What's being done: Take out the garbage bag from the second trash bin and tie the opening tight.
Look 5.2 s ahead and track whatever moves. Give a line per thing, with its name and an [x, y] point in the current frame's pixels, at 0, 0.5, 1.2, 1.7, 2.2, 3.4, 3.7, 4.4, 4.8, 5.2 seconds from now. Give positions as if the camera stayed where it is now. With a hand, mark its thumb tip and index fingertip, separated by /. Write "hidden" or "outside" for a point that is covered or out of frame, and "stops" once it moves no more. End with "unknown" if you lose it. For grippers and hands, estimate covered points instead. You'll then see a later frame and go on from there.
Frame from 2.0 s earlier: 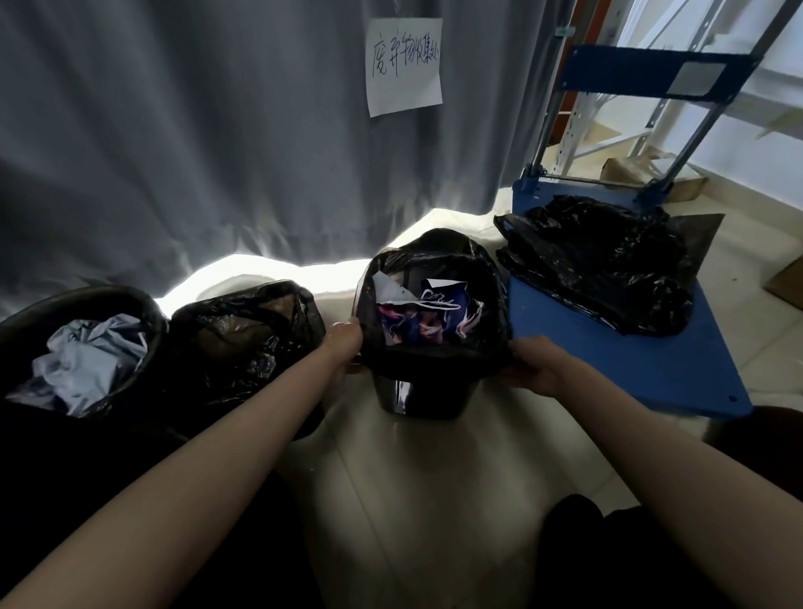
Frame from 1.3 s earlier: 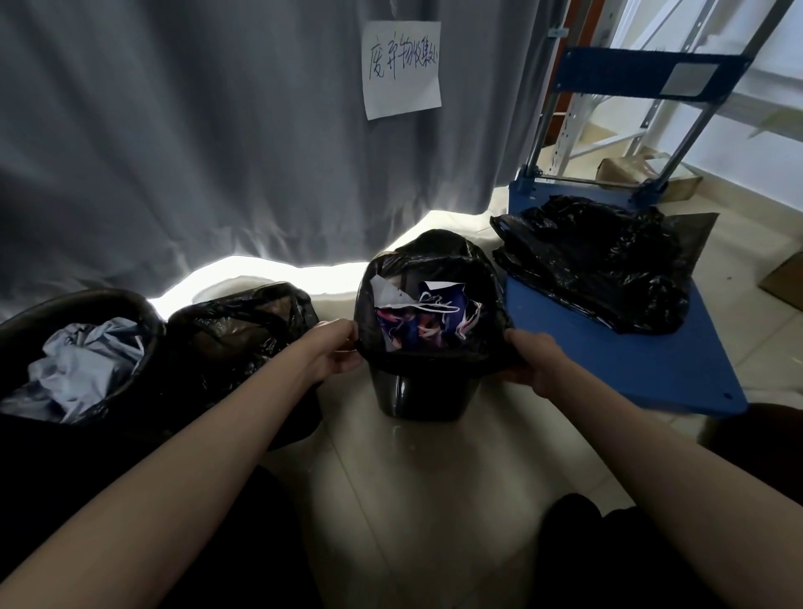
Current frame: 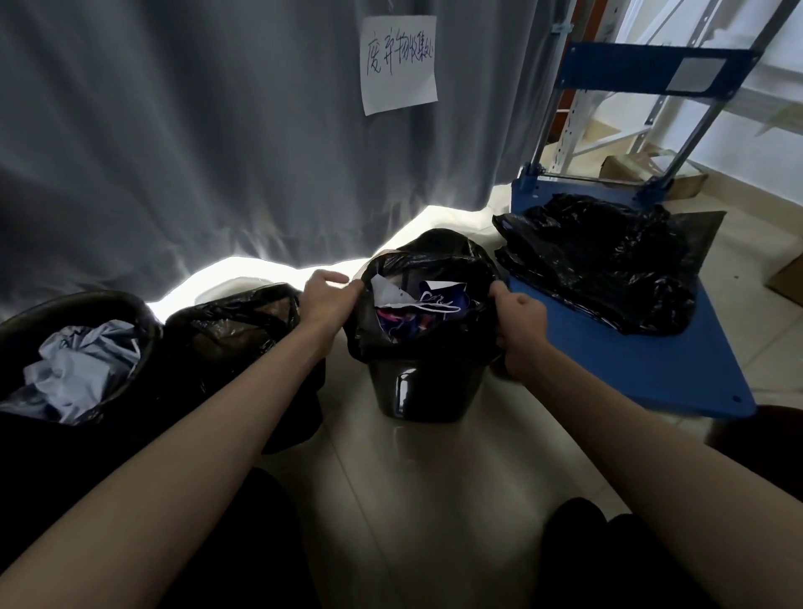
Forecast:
left hand: [356, 281]/[348, 280] [351, 305]/[345, 309] [342, 265]/[344, 276] [367, 252]/[368, 251] [345, 232]/[346, 224] [330, 253]/[326, 240] [365, 279]/[323, 268] [345, 253]/[323, 226] [389, 330]/[399, 314] [439, 293]/[412, 308]
right hand: [491, 290]/[503, 307] [501, 297]/[507, 294] [503, 275]/[504, 285] [504, 267]/[490, 253] [516, 271]/[508, 247] [498, 252]/[497, 244] [498, 246]/[497, 259] [500, 250]/[503, 250] [499, 256]/[499, 254] [520, 237]/[510, 248]

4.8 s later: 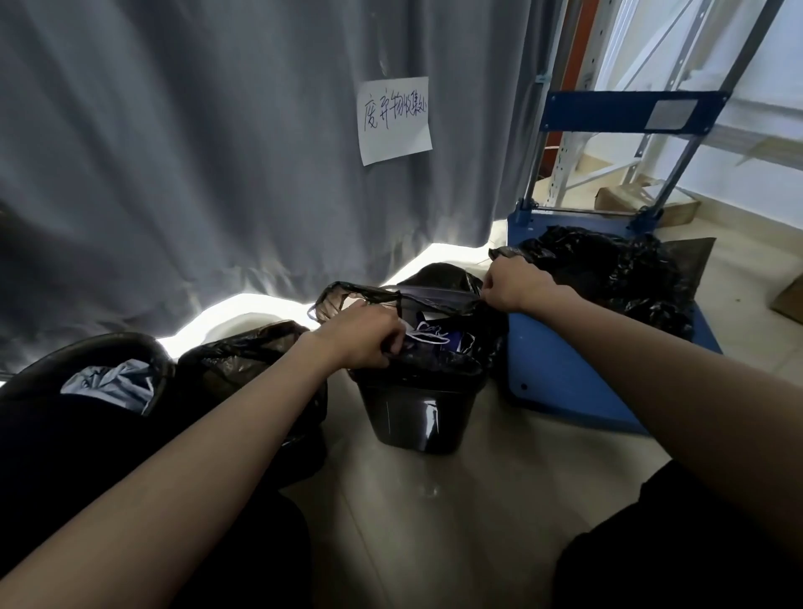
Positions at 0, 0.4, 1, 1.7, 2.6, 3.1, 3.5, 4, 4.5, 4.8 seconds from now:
left hand: [386, 363]/[395, 347] [429, 327]/[405, 342] [464, 295]/[465, 271] [437, 297]/[442, 285] [464, 235]/[454, 229] [376, 193]/[371, 198] [353, 340]/[337, 346] [365, 286]/[354, 281] [361, 317]/[361, 306] [400, 318]/[384, 317]
right hand: [488, 289]/[489, 287] [506, 272]/[498, 282] [500, 243]/[490, 245] [492, 217]/[489, 208] [460, 299]/[473, 297] [468, 310]/[477, 302] [417, 280]/[396, 281] [378, 289]/[365, 282] [410, 259]/[395, 258] [405, 245]/[394, 244]

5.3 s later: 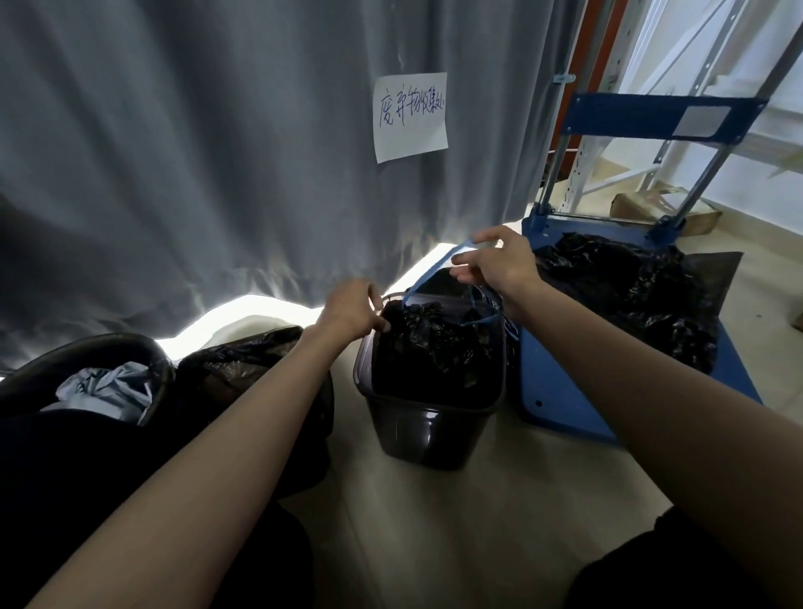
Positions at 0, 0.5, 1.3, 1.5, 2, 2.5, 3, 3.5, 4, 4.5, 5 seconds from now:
left hand: [387, 332]/[378, 314] [430, 330]/[390, 324] [407, 341]/[389, 333] [392, 352]/[374, 335] [416, 319]/[410, 301] [410, 306]/[401, 305] [404, 302]/[394, 305] [414, 289]/[411, 286] [429, 282]/[426, 280] [403, 286]/[404, 283] [438, 304]/[427, 283]
right hand: [473, 261]/[473, 245] [419, 298]/[427, 301] [406, 285]/[405, 288] [426, 260]/[424, 269] [406, 263]/[406, 269] [453, 317]/[453, 295] [436, 278]/[443, 290] [440, 277]/[445, 273] [420, 305]/[417, 300] [430, 286]/[432, 295] [432, 285]/[434, 290]

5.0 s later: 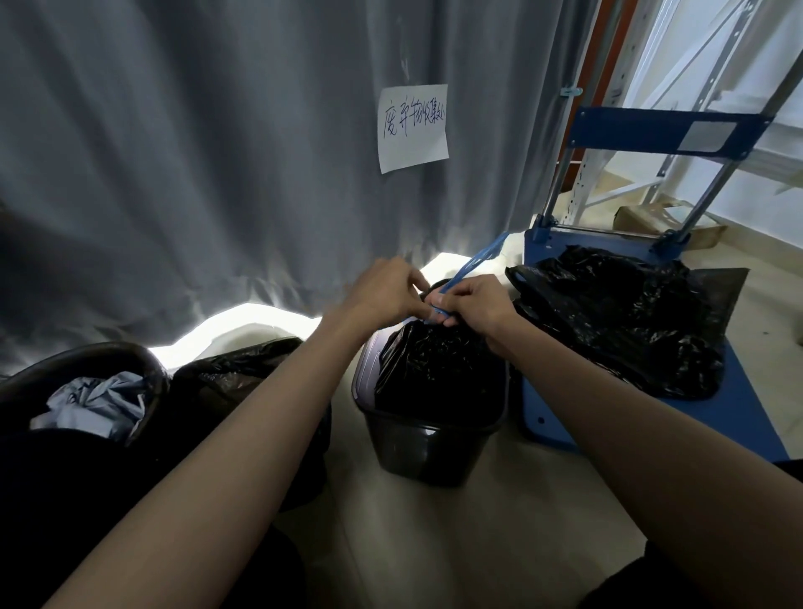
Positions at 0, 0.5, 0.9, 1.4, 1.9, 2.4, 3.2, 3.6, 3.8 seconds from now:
left hand: [439, 319]/[429, 297] [439, 326]/[428, 307] [441, 320]/[437, 319] [406, 311]/[414, 319] [419, 313]/[421, 307] [413, 307]/[418, 306] [383, 314]/[378, 316] [387, 310]/[384, 303] [407, 311]/[388, 310]
right hand: [433, 299]/[435, 304] [440, 294]/[437, 306] [445, 301]/[442, 305] [424, 297]/[425, 315] [433, 301]/[433, 310] [439, 283]/[447, 299] [485, 339]/[490, 346] [475, 315]/[489, 341] [459, 326]/[476, 343]

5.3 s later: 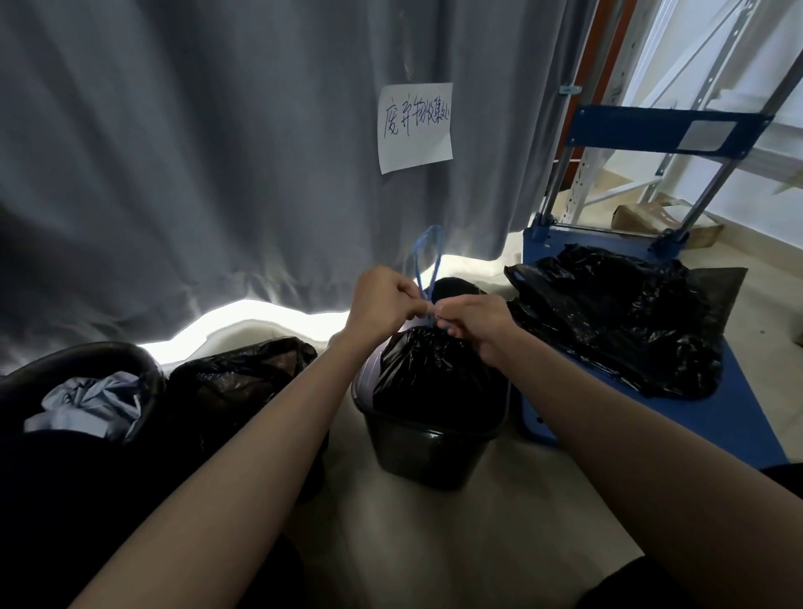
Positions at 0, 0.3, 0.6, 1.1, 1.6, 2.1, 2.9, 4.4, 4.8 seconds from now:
black garbage bag with blue drawstring: [435, 377] [437, 377] [436, 376] [439, 378] [452, 380] [447, 380] stops
left hand: [432, 311]/[424, 310] [439, 302]/[434, 301] [439, 322]/[440, 313] [443, 332]/[433, 322] [454, 322]/[456, 317] [445, 321]/[453, 326] [445, 334]/[444, 320] [440, 318]/[448, 316] [438, 330]/[441, 321]
right hand: [437, 314]/[434, 318] [427, 319]/[429, 322] [442, 314]/[444, 320] [448, 310]/[446, 314] [455, 308]/[448, 312] [463, 312]/[467, 290] [457, 324]/[465, 306] [453, 327]/[462, 314] [454, 333]/[454, 321]

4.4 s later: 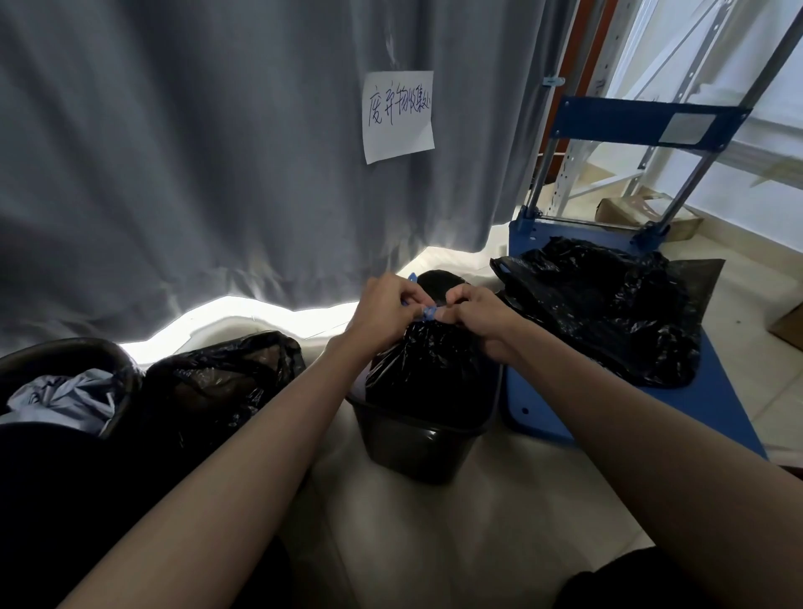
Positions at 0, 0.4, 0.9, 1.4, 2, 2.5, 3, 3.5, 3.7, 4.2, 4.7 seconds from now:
black garbage bag with blue drawstring: [429, 373] [428, 374] [428, 375] [429, 375] [428, 372] [425, 377] [423, 374] [433, 373] [436, 358] [433, 298] [381, 192]
left hand: [425, 310]/[433, 307] [422, 322]/[426, 313] [424, 323]/[422, 324] [424, 316]/[424, 320] [405, 311]/[415, 311] [376, 301]/[388, 297] [393, 290]/[399, 281] [428, 331]/[418, 321] [421, 290]/[422, 292] [422, 135]/[429, 126] [366, 77]/[375, 73]
right hand: [437, 319]/[447, 306] [439, 325]/[438, 313] [436, 324]/[432, 322] [422, 329]/[427, 326] [440, 326]/[437, 325] [440, 345]/[439, 349] [429, 338]/[426, 324] [441, 310]/[435, 309] [454, 280]/[447, 277] [471, 168]/[466, 169] [406, 86]/[395, 91]

